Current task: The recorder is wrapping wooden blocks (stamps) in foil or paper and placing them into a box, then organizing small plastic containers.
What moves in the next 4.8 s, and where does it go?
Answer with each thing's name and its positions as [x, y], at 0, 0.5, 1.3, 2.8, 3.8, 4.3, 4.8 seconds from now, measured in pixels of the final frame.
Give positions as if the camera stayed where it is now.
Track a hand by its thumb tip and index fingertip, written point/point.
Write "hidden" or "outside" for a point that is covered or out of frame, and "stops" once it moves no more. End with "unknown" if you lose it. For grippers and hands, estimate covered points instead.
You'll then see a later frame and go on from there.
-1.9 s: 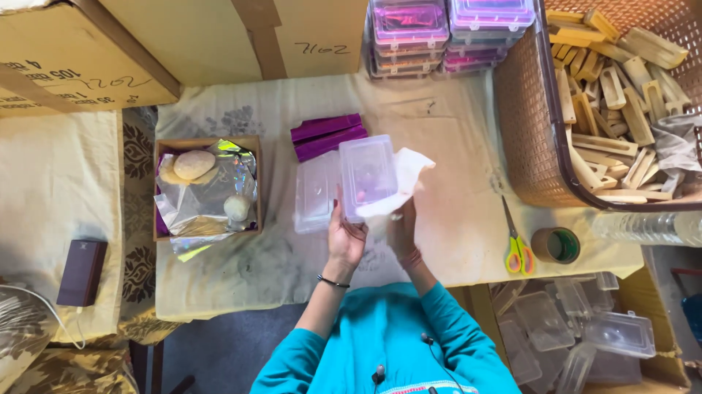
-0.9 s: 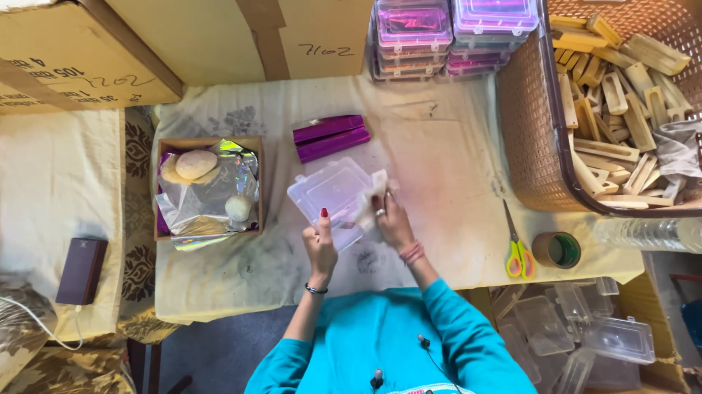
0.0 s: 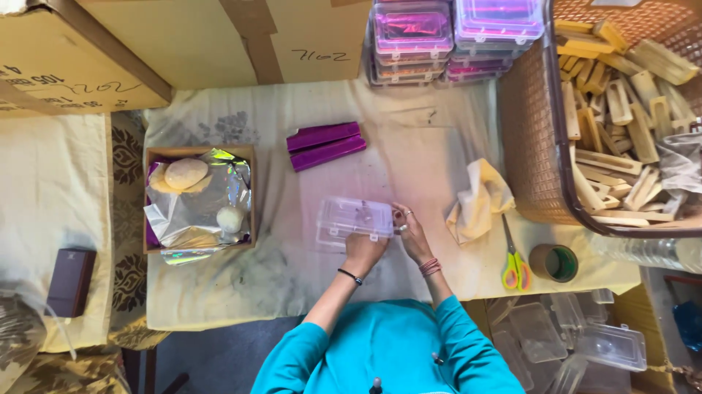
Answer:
clear plastic hinged box: [354, 222] [349, 213] [359, 241] stops
purple foil-wrapped block: [328, 153] [328, 153] [327, 148] [337, 156] [345, 167] [345, 172] [347, 183]
left hand: [390, 230]/[385, 220] [381, 243]/[369, 210] [298, 162]/[284, 156] [332, 168]/[328, 154] [337, 174]/[328, 155] [341, 177]/[334, 171] [342, 191]/[333, 166]
right hand: [397, 215]/[392, 204] [379, 189]/[382, 192] [367, 142]/[371, 139] [355, 159]/[350, 136] [355, 160]/[355, 154] [358, 172]/[354, 166] [359, 186]/[357, 177]

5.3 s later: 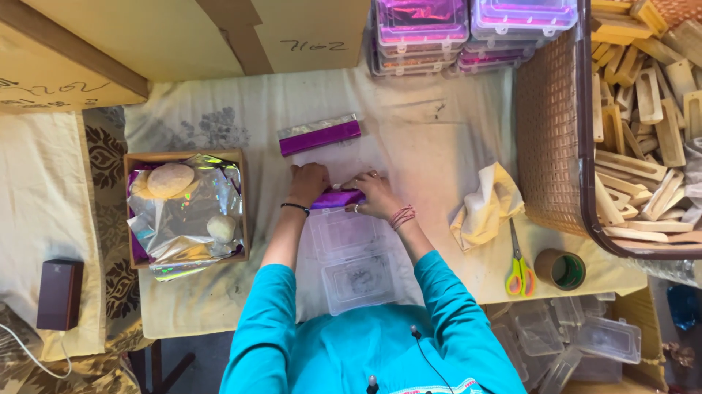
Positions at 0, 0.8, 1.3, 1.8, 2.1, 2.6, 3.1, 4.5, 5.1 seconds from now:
clear plastic hinged box: [354, 260] [354, 260] [354, 260] [354, 260] [354, 260] [355, 255] [362, 241] [357, 204] [357, 204]
purple foil-wrapped block: [337, 198] [342, 193] [355, 216] [372, 274] [373, 289] [356, 285] [352, 274] [362, 234] [362, 234]
left hand: [324, 184]/[324, 184] [334, 198]/[335, 185] [345, 218]/[345, 207] [366, 291]/[361, 266] [364, 302]/[363, 280] [322, 286]/[323, 276] [324, 272]/[322, 261] [304, 155]/[301, 105] [300, 142]/[295, 125]
right hand: [349, 211]/[345, 188] [349, 199]/[346, 185] [364, 216]/[362, 207] [382, 286]/[377, 264] [386, 302]/[376, 281] [377, 295]/[371, 276] [368, 289]/[367, 268] [404, 253]/[422, 222] [409, 240]/[414, 216]

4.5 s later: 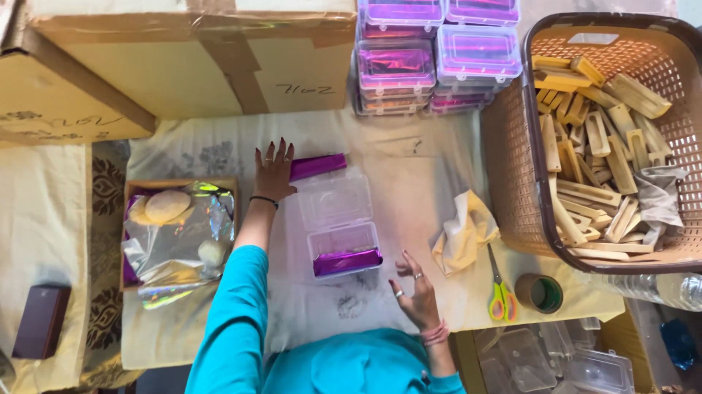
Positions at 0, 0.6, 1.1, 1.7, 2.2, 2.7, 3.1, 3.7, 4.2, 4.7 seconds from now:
clear plastic hinged box: [340, 227] [340, 227] [340, 227] [340, 227] [348, 255] [348, 259] [349, 253] [385, 181] [404, 67] [403, 64]
purple foil-wrapped block: [348, 262] [348, 262] [348, 262] [348, 262] [348, 262] [348, 262] [351, 260] [386, 191] [403, 77] [403, 73]
purple foil-wrapped block: [310, 167] [303, 165] [346, 246] [346, 254] [346, 256] [346, 256] [347, 247] [382, 174] [402, 57] [403, 54]
left hand: [294, 191]/[291, 145] [289, 179]/[284, 163] [336, 257]/[337, 237] [338, 262]/[334, 246] [308, 268]/[297, 259] [338, 273]/[312, 248] [331, 263]/[318, 240] [328, 271]/[321, 264] [332, 272]/[316, 250] [332, 273]/[316, 251]
right hand: [391, 282]/[405, 251] [395, 269]/[398, 245] [364, 253]/[355, 232] [363, 256]/[356, 240] [388, 238]/[388, 233] [378, 261]/[372, 242] [373, 262]/[375, 238] [393, 206]/[377, 188] [372, 109]/[393, 70] [359, 97]/[397, 60]

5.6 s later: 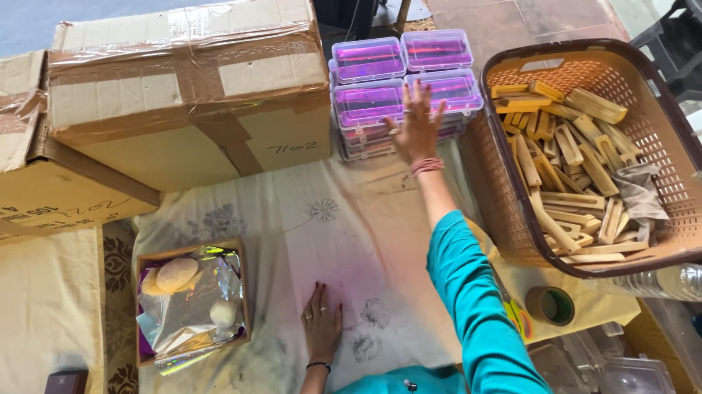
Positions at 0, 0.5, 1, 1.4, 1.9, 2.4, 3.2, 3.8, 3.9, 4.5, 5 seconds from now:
slotted wooden block: hidden hidden hidden hidden hidden hidden [347, 320] [347, 318] [342, 309] [338, 303] [339, 301]
slotted wooden block: hidden hidden hidden hidden hidden hidden [406, 286] [427, 282] [429, 282] [407, 268] [407, 268]
left hand: [339, 306]/[322, 287] [336, 305]/[321, 285] [340, 306]/[325, 286] [340, 306]/[325, 286] [339, 306]/[325, 286] [340, 309]/[325, 289] [324, 318]/[339, 313] [337, 326]/[350, 317] [333, 318]/[345, 312] [332, 304]/[346, 299] [333, 300]/[348, 297]
right hand: [385, 118]/[405, 87] [420, 136]/[431, 101] [525, 185]/[548, 182] [525, 198]/[533, 192] [574, 158]/[591, 146] [533, 182]/[543, 169] [367, 320]/[371, 313] [383, 316]/[389, 296] [388, 315]/[393, 296] [625, 189]/[643, 186] [606, 198]/[621, 189]

